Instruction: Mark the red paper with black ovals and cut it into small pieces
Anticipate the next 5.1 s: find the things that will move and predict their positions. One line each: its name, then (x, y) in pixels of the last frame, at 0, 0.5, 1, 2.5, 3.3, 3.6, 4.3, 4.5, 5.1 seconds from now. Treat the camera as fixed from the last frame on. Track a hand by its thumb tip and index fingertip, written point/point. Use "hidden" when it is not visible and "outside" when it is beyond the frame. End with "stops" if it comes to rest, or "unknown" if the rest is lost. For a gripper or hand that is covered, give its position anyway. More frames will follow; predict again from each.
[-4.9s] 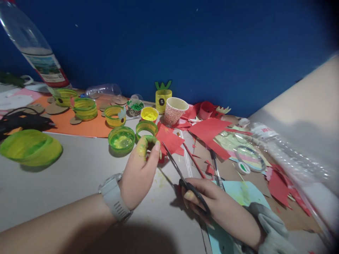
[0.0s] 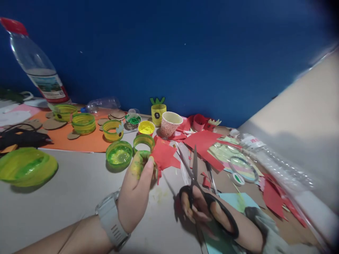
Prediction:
black-handled scissors: (193, 181) (185, 199) (184, 196) (184, 194) stops
red paper piece: (163, 153) (176, 173) (178, 172) (181, 166) stops
left hand: (150, 158)/(153, 171) (162, 168)/(163, 179) (165, 170)/(163, 183) (174, 176)/(172, 191) (172, 176)/(169, 190) stops
right hand: (205, 198)/(188, 218) (190, 224)/(182, 233) (198, 221)/(182, 225) (188, 214)/(188, 222) (187, 215)/(186, 222) (188, 213)/(186, 221) (188, 214)/(188, 221) (191, 213)/(187, 222) (187, 214)/(189, 221)

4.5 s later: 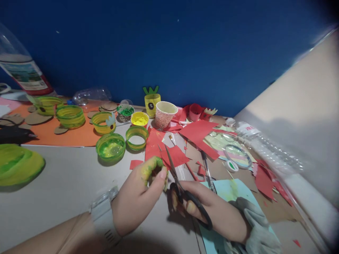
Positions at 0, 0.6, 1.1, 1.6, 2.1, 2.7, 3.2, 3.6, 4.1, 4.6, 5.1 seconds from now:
left hand: (166, 166)/(162, 181) (165, 166)/(162, 179) (163, 164)/(159, 179) (162, 161)/(164, 173) stops
right hand: (183, 202)/(181, 209) (179, 203)/(182, 208) (178, 204)/(183, 209) (178, 203)/(183, 209) (180, 203)/(181, 210) (178, 201)/(181, 208) (177, 200)/(179, 209) (177, 198)/(178, 207) (176, 198)/(177, 206) (178, 200)/(179, 208) (176, 197)/(180, 206)

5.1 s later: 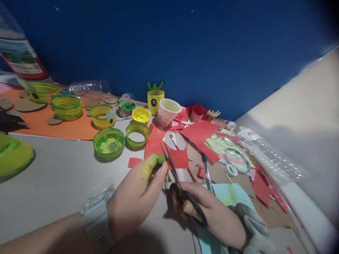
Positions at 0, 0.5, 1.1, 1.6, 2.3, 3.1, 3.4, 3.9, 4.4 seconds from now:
left hand: (165, 163)/(165, 175) (165, 162)/(166, 174) (166, 162)/(167, 174) (174, 165)/(168, 175) (167, 165)/(166, 179) stops

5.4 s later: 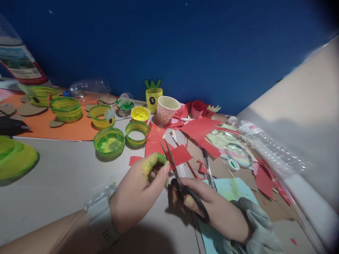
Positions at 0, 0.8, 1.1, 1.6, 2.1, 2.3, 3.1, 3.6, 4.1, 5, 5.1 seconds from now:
black-handled scissors: (177, 179) (177, 178) (178, 179) (177, 179) (178, 180) (177, 180) (208, 163) (253, 150) (230, 152) (220, 158) (218, 155)
red paper piece: (180, 155) (179, 157) (180, 157) (178, 157) (171, 155) (163, 148) (163, 148) (163, 148) (163, 148) (183, 182) (181, 174)
tiny red paper cutout: hidden hidden hidden hidden (171, 167) (161, 154) (178, 171) (157, 158) (154, 150) hidden hidden
left hand: (167, 163)/(166, 174) (167, 163)/(167, 174) (167, 163)/(166, 175) (166, 164)/(167, 173) (164, 161)/(164, 173) (157, 152)/(158, 165) (172, 171)/(172, 179) (163, 160)/(163, 154) (157, 162)/(157, 149) (176, 168)/(175, 180) (175, 166)/(173, 177)
right hand: (179, 196)/(179, 205) (177, 198)/(180, 205) (177, 197)/(180, 204) (177, 198)/(182, 205) (180, 200)/(178, 206) (181, 204)/(173, 208) (180, 173)/(182, 173) (217, 145)/(221, 138) (201, 153)/(200, 147) (190, 163)/(195, 170) (191, 162)/(193, 170)

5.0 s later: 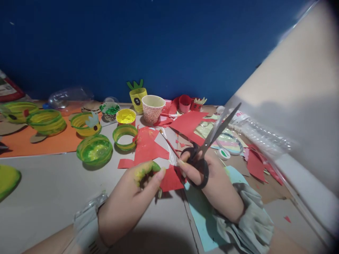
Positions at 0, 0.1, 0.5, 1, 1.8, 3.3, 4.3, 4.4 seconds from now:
black-handled scissors: (203, 150) (201, 148) (202, 151) (171, 179) (167, 177) stops
red paper piece: (171, 179) (168, 172) (170, 169) (148, 144) (153, 158) (155, 157) stops
left hand: (162, 166)/(163, 179) (161, 164)/(161, 176) (165, 168)/(166, 181) (146, 158)/(145, 174) (153, 162)/(152, 181) (153, 163)/(154, 174) (151, 160)/(149, 180) (151, 159)/(149, 179)
right hand: (176, 160)/(182, 165) (176, 159)/(180, 166) (175, 161)/(180, 167) (175, 195)/(156, 203) (177, 202)/(162, 207) (177, 200)/(164, 205) (171, 204)/(166, 208) (171, 203)/(166, 208)

